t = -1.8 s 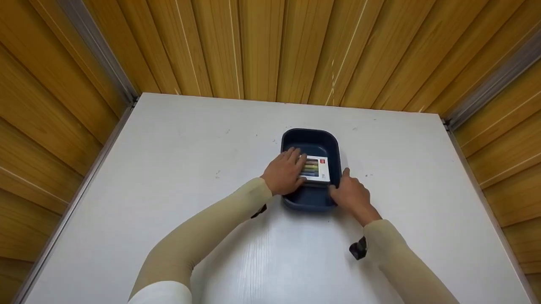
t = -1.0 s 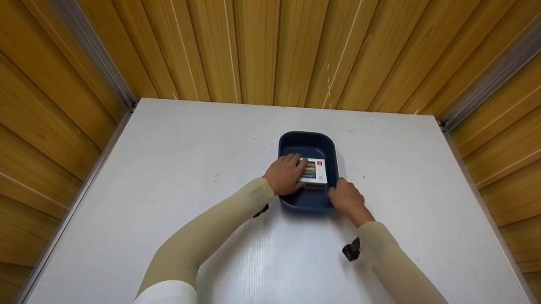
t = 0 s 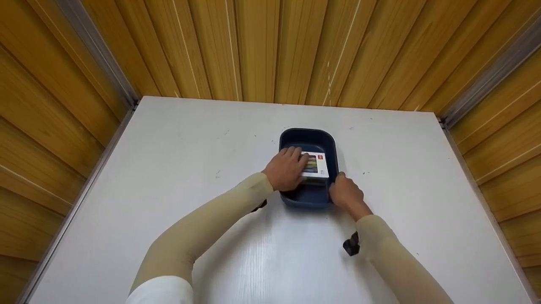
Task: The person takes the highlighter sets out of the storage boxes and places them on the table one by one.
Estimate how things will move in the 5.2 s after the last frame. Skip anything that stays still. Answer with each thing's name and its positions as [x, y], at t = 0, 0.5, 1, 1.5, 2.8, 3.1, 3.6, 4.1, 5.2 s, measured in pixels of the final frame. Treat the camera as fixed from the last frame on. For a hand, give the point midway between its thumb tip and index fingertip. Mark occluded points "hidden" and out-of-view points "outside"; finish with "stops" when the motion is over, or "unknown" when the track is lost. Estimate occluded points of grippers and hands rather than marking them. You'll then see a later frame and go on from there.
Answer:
white highlighter box: [307, 164] [303, 162] [297, 159] [292, 158] [277, 159] [273, 158] [268, 156] [262, 155] [258, 160]
left hand: [311, 169] [308, 167] [303, 165] [298, 161] [284, 161] [279, 160] [274, 157] [268, 158] [263, 163]

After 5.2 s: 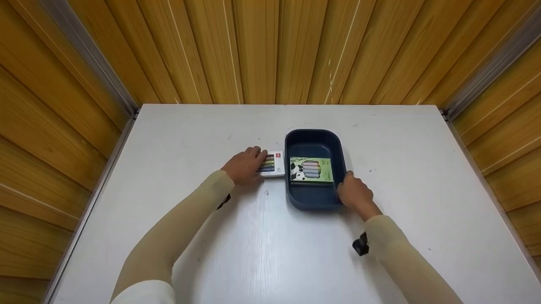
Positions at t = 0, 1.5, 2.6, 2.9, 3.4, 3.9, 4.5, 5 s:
left hand: [270, 167] [284, 158] [300, 160] [303, 161] [305, 164] [307, 167] [313, 170] [313, 174]

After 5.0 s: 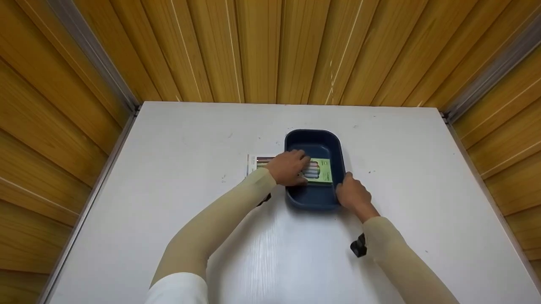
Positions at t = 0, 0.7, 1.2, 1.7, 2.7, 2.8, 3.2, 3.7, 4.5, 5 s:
green highlighter box: [310, 170] [311, 170] [311, 170] [311, 170] [310, 169] [311, 169] [310, 169] [305, 168] [301, 167] [295, 168]

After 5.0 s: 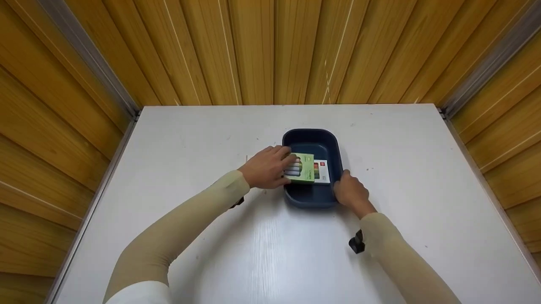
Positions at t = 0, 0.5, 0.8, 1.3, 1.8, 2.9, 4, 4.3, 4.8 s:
green highlighter box: [292, 166] [288, 166] [286, 166] [283, 167] [281, 168] [273, 172] [262, 176] [261, 180] [263, 187]
left hand: [299, 173] [295, 173] [293, 172] [289, 172] [288, 173] [279, 177] [269, 180] [268, 185] [268, 191]

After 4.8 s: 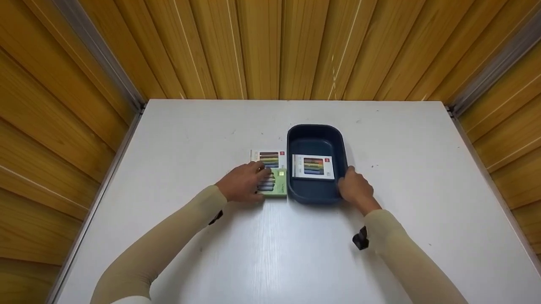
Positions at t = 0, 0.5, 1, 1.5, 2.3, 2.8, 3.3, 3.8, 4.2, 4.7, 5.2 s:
white highlighter box: [269, 161] [269, 161] [269, 161] [269, 161] [268, 160] [268, 156] [267, 154] [267, 152] [268, 148] [269, 145] [269, 144]
green highlighter box: [266, 182] [268, 186] [268, 185] [268, 185] [268, 185] [268, 180] [267, 177] [267, 174] [268, 171] [268, 167] [268, 166]
left hand: [271, 186] [272, 190] [274, 190] [274, 187] [274, 188] [274, 185] [274, 181] [273, 179] [273, 175] [273, 170] [278, 167]

